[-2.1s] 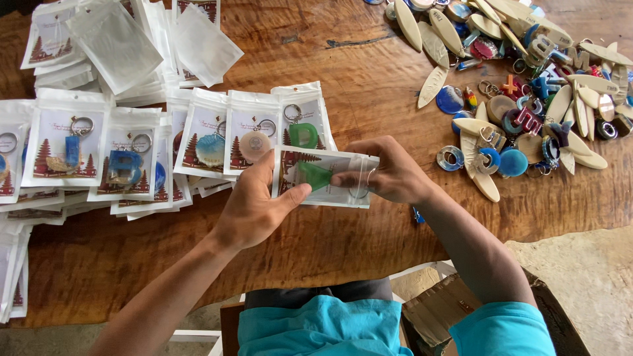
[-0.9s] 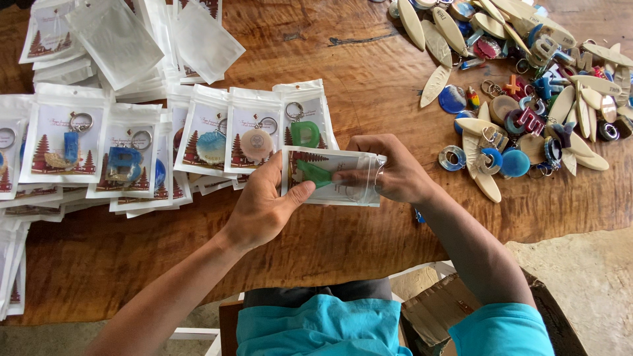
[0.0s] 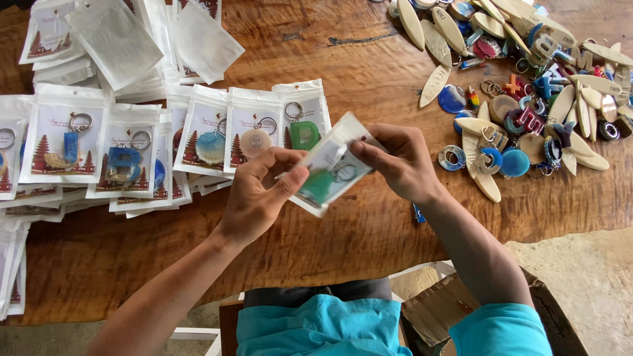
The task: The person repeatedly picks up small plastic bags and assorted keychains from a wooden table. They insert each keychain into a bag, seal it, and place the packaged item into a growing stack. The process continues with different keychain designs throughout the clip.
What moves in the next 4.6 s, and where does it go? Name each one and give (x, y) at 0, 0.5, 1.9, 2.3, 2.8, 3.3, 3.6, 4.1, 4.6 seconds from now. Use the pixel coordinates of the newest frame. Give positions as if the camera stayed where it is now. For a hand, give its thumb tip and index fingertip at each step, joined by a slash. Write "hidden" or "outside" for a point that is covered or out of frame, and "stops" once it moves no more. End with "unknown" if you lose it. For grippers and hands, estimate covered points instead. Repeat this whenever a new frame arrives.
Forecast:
printed plastic bag with green letter A keychain: (328, 164) (325, 196) (319, 187) (319, 185) (323, 183) (288, 197) (71, 256) outside outside
left hand: (303, 172)/(305, 158) (322, 180)/(321, 180) (302, 172)/(305, 172) (300, 169)/(305, 169) (304, 169)/(307, 167) (281, 180)/(282, 177) (113, 209)/(136, 193) outside outside
right hand: (347, 149)/(348, 154) (327, 178)/(334, 185) (340, 173)/(345, 177) (340, 173)/(347, 177) (345, 173)/(352, 178) (361, 181)/(355, 180) (370, 165)/(356, 164) (369, 161)/(358, 159) (365, 161)/(356, 157)

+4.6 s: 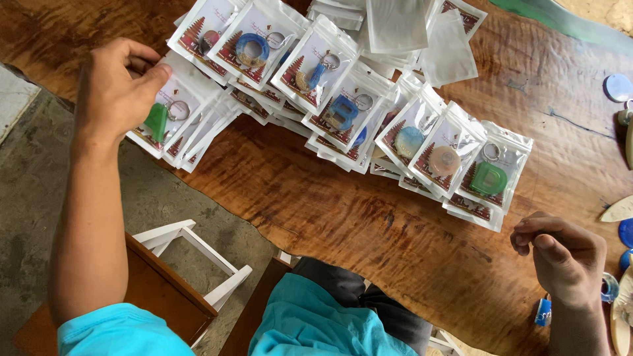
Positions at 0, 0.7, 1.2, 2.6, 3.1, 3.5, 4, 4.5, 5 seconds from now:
white plastic zip bag with printed card: outside outside outside outside (483, 199) (481, 223) (481, 240) (477, 249) (456, 267)
left hand: (170, 74)/(160, 64) (183, 68)/(157, 55) (236, 15)/outside outside (486, 178)/(481, 168) (506, 249)/(512, 195) (509, 291)/(527, 218) (488, 287)/(511, 230) (465, 295)/(495, 244)
right hand: (542, 240)/(523, 228) (541, 239)/(521, 228) (538, 239)/(516, 229) (541, 235)/(520, 226) (569, 230)/(530, 209) (525, 242)/(512, 244) (519, 253)/(509, 258) (519, 259)/(511, 260) outside/(625, 216)

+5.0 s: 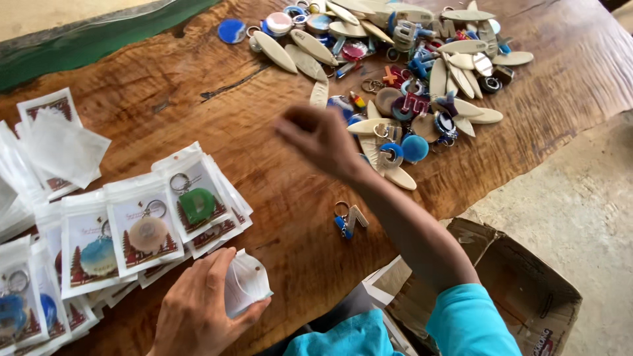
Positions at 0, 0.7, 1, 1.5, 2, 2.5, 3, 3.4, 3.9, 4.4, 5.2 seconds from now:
white plastic zip bag with printed card: (240, 285) (251, 284) (247, 283) (233, 286) (192, 279) (193, 278) (201, 279) (206, 283) (202, 256) (212, 260) (211, 253)
blue and beige letter B keychain: (404, 33) (402, 31) (413, 22) (325, 57) (235, 209) (234, 262) (237, 266) (237, 268) (219, 248) (215, 258) (218, 252)
left hand: (267, 294)/(231, 249) (276, 302)/(250, 251) (273, 302)/(246, 249) (264, 299)/(234, 250) (240, 281)/(183, 246) (249, 278)/(201, 242) (251, 284)/(213, 243) (256, 289)/(220, 246) (184, 279)/(186, 245) (207, 272)/(211, 251) (202, 269)/(203, 246)
right hand: (272, 131)/(275, 137) (394, 39)/(412, 25) (396, 15)/outside (345, 40)/(316, 58) (237, 226)/(238, 224) (230, 276)/(259, 261) (237, 278)/(256, 263) (225, 282)/(239, 271) (214, 256)/(233, 247) (215, 265)/(228, 251) (236, 243)/(242, 230)

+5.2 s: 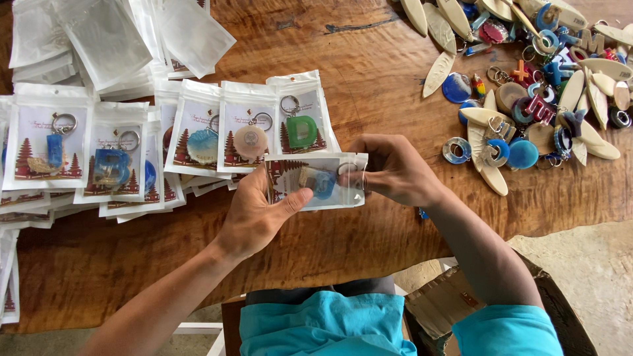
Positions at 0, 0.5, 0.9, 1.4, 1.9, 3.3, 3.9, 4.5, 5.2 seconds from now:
white plastic zip bag with printed card: (316, 181) (325, 193) (325, 186) (318, 171) (318, 215) (265, 211) (72, 273) (82, 255) (62, 269)
blue and beige letter B keychain: (318, 183) (308, 194) (304, 190) (301, 183) (312, 229) (251, 228) (70, 287) (67, 285) (63, 283)
left hand: (312, 191)/(313, 171) (313, 198)/(321, 182) (314, 195)/(321, 180) (305, 193)/(307, 169) (316, 202)/(316, 185) (249, 183)/(252, 177) (57, 241)/(28, 235) (115, 254)/(71, 248) (136, 151)/(105, 143)
right hand: (339, 181)/(345, 171) (326, 197)/(339, 188) (329, 189)/(335, 182) (349, 167)/(348, 170) (324, 201)/(342, 214) (325, 210)/(325, 209) (335, 198)/(339, 199) (331, 198)/(337, 200) (324, 202)/(325, 202)

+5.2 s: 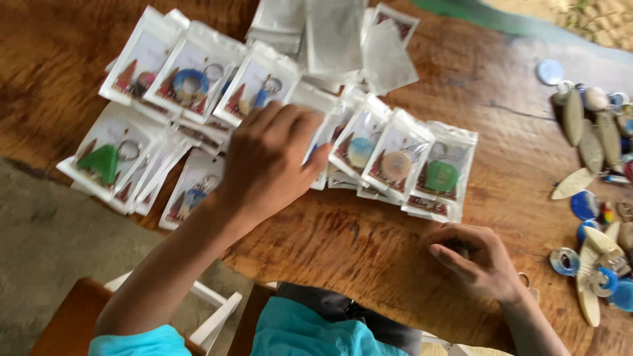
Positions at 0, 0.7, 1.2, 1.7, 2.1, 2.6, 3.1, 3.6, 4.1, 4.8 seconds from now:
white plastic zip bag with printed card: (394, 27) (399, 25) (401, 24) (442, 73) (513, 158) (484, 196) (462, 211) (461, 226) (459, 237) (443, 247)
plain white plastic bag: (388, 59) (388, 59) (394, 61) (372, 59) stops
left hand: (327, 134)/(317, 120) (425, 34)/outside (418, 11)/outside unknown
right hand: (432, 247)/(428, 247) (424, 246)/(429, 252) (421, 248)/(426, 254) (426, 247)/(430, 252) (471, 240)/(488, 217) (495, 216)/(526, 194) (488, 232)/(482, 240) (477, 242)/(471, 249) (475, 254)/(482, 262) (452, 247)/(455, 246)

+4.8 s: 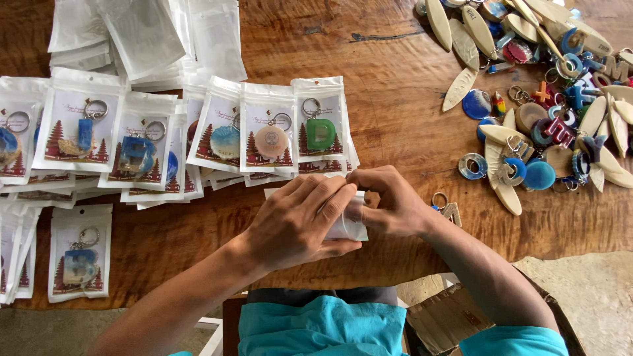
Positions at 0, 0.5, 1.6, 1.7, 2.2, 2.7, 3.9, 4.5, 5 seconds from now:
white plastic zip bag with printed card: (321, 212) (325, 209) (338, 218) (339, 221) (340, 219) (342, 222) (321, 197) (319, 196) (326, 196)
wooden surfboard keychain: (479, 32) (479, 32) (479, 32) (479, 32) (477, 28) (481, 26) (367, 157) (337, 195) (329, 201)
left hand: (367, 245)/(353, 187) (358, 242)/(346, 171) (355, 241)/(343, 185) (355, 243)/(344, 187) (353, 242)/(345, 185) (357, 247)/(350, 188) (351, 217)/(325, 159) (348, 213)/(323, 157) (345, 229)/(325, 156)
right hand: (343, 204)/(351, 200) (340, 201)/(343, 200) (434, 92)/(435, 95) (461, 65)/(465, 61) (473, 36)/(500, 16) (488, 45)/(498, 34) (371, 160)/(381, 119) (349, 192)/(350, 193) (354, 198)/(337, 197)

